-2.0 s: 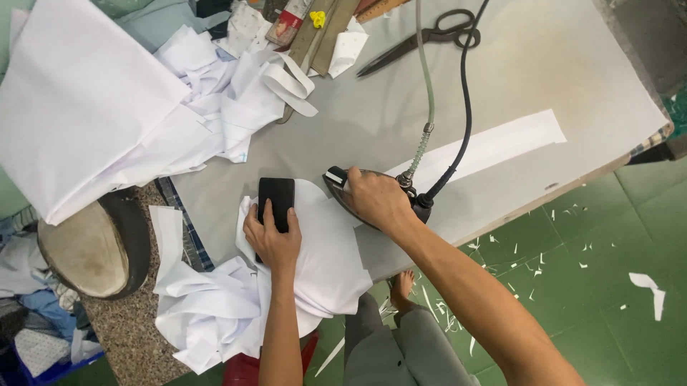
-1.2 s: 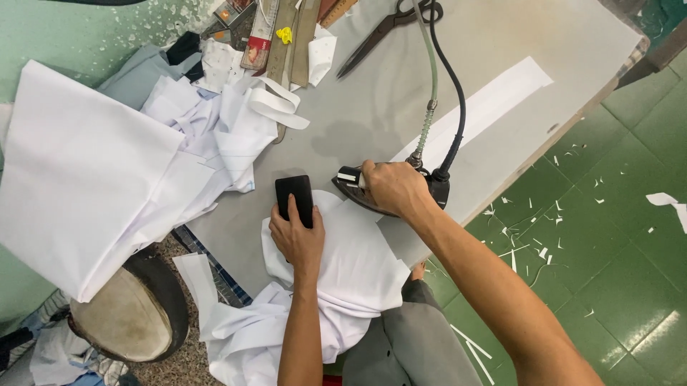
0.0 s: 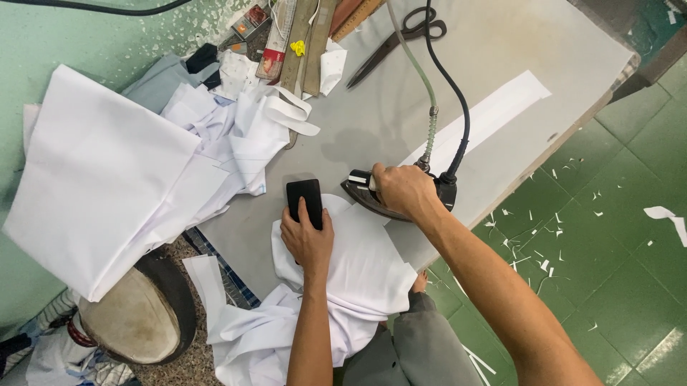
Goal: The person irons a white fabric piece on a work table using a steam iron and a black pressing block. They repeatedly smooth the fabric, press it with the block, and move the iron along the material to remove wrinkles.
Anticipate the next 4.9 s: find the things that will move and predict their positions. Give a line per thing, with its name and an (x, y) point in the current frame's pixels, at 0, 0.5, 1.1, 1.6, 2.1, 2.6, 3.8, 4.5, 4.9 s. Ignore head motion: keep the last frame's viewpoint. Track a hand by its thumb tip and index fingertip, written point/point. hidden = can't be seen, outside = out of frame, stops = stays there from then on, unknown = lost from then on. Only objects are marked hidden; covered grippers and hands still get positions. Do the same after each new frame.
black pressing block: (306, 218) (307, 218) (307, 219) (309, 218) (319, 231) (318, 236) (318, 240) stops
left hand: (322, 210)/(300, 198) (322, 211)/(301, 199) (323, 211)/(302, 199) (325, 210)/(304, 195) (332, 219)/(310, 210) (331, 226)/(311, 214) (332, 230)/(309, 220) stops
right hand: (384, 189)/(388, 182) (384, 191)/(388, 183) (385, 189)/(389, 183) (375, 193)/(374, 175) (367, 192)/(381, 182) (367, 192)/(388, 186) (369, 188)/(387, 184) stops

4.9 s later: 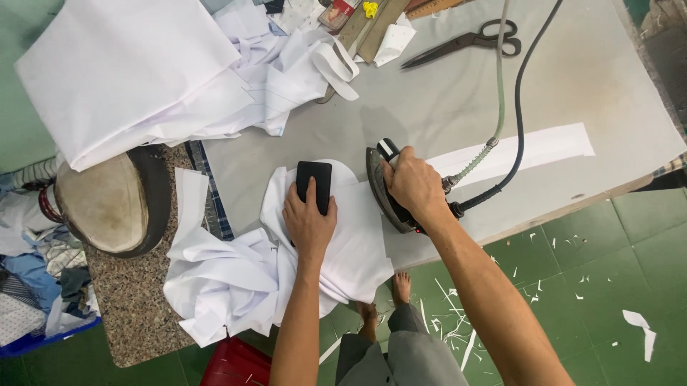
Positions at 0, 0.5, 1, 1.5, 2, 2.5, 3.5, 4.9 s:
steam iron: (406, 190) (406, 190) (406, 189) (406, 189) (407, 190) (407, 190) (408, 189) (506, 158)
black pressing block: (312, 202) (312, 202) (312, 202) (312, 202) (312, 202) (312, 202) (312, 202) (375, 199)
left hand: (330, 197)/(312, 178) (330, 198)/(312, 179) (329, 198)/(312, 180) (330, 198)/(312, 179) (330, 198)/(312, 180) (329, 198)/(312, 180) (329, 198)/(312, 180) (387, 212)/(387, 171)
right hand: (384, 165)/(403, 170) (383, 167)/(404, 171) (381, 169)/(404, 170) (381, 169)/(404, 170) (382, 169)/(404, 171) (380, 170)/(403, 171) (379, 170)/(403, 171) (486, 180)/(484, 163)

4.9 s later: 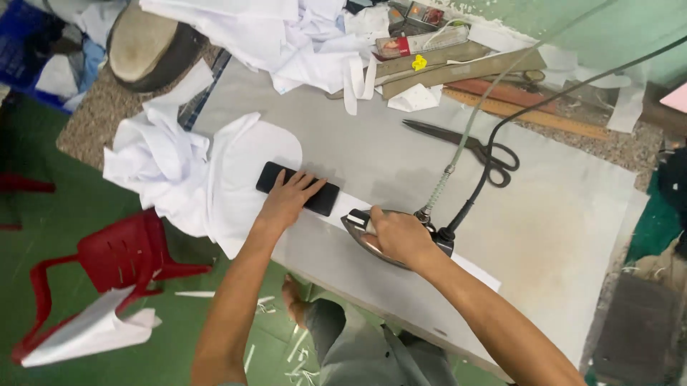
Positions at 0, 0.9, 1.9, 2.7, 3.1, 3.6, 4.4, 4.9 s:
steam iron: (395, 237) (463, 263) (465, 265) (460, 260) (421, 237) (385, 218) (426, 244) (489, 280)
black pressing block: (297, 189) (343, 214) (346, 215) (306, 198) (296, 193) stops
left hand: (297, 206)/(324, 179) (341, 227)/(366, 201) (344, 228)/(370, 200) (326, 211)/(313, 182) (317, 192)/(292, 175) (316, 193)/(293, 174) (426, 317)/(414, 306) (454, 313)/(434, 301)
right hand: (365, 238)/(379, 227) (430, 263)/(445, 252) (432, 265)/(447, 252) (425, 263)/(441, 244) (387, 242)/(406, 224) (354, 224)/(371, 208) (395, 243)/(413, 234) (459, 277)/(473, 267)

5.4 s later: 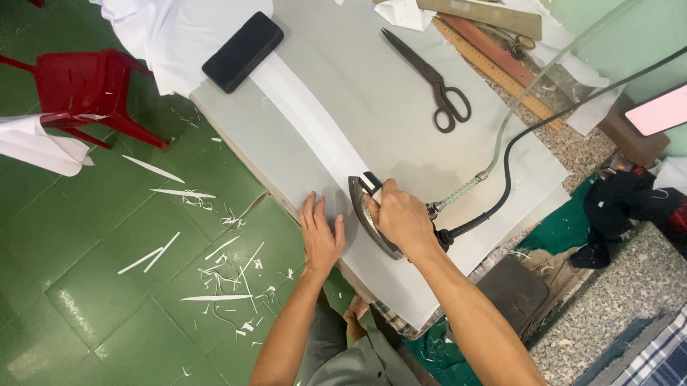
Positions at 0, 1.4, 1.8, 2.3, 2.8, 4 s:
steam iron: (394, 216) (369, 181) (341, 146) (335, 142) (380, 197) (387, 203)
left hand: (339, 215)/(324, 198) (366, 253)/(360, 240) (389, 246)/(375, 221) (388, 247)/(376, 216) (347, 279)/(345, 257) (255, 56)/(255, 27)
right hand: (368, 201)/(386, 203) (340, 169)/(364, 171) (310, 129)/(334, 134) (306, 122)/(329, 126) (354, 180)/(370, 180) (356, 192)/(379, 189)

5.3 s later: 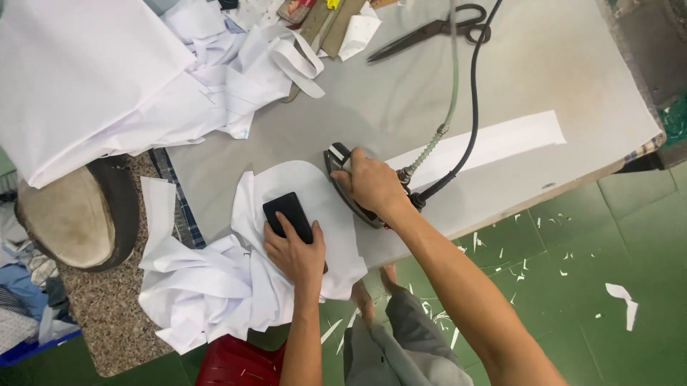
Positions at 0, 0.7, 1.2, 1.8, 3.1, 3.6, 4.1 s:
left hand: (314, 224)/(278, 213) (309, 225)/(285, 206) (308, 226)/(282, 209) (308, 226)/(282, 208) (310, 219)/(284, 203) (307, 212)/(279, 197) (308, 212)/(279, 197)
right hand: (335, 174)/(356, 169) (336, 161)/(358, 161) (344, 174)/(363, 176) (346, 178)/(363, 173) (335, 158)/(355, 160) stops

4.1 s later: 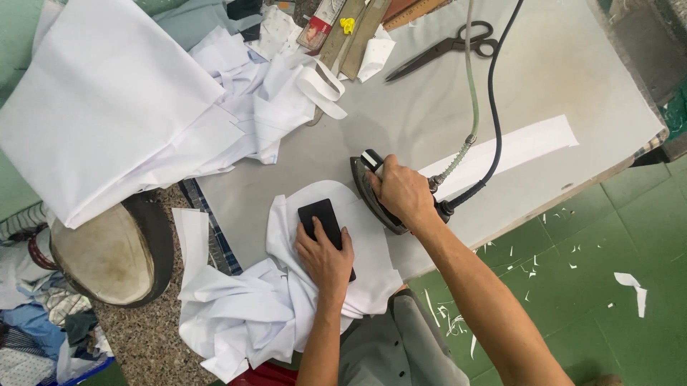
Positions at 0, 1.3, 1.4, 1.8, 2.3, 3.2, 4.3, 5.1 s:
steam iron: (395, 192) (511, 142) (526, 139) (561, 124) (561, 125) (568, 122) (574, 121) (574, 121)
black pressing block: (325, 241) (388, 203) (402, 198) (418, 190) (378, 219) (370, 224) (366, 226) (365, 226)
left hand: (343, 230)/(314, 218) (399, 219)/(399, 179) (410, 215)/(412, 173) (424, 211)/(420, 168) (392, 233)/(377, 195) (386, 242)/(362, 206) (384, 248)/(359, 210) (382, 249)/(358, 210)
right hand: (370, 177)/(389, 178) (497, 171)/(497, 157) (512, 165)/(512, 152) (544, 149)/(544, 135) (546, 154)/(542, 133) (552, 151)/(550, 131) (559, 150)/(557, 130) (559, 149)/(556, 130)

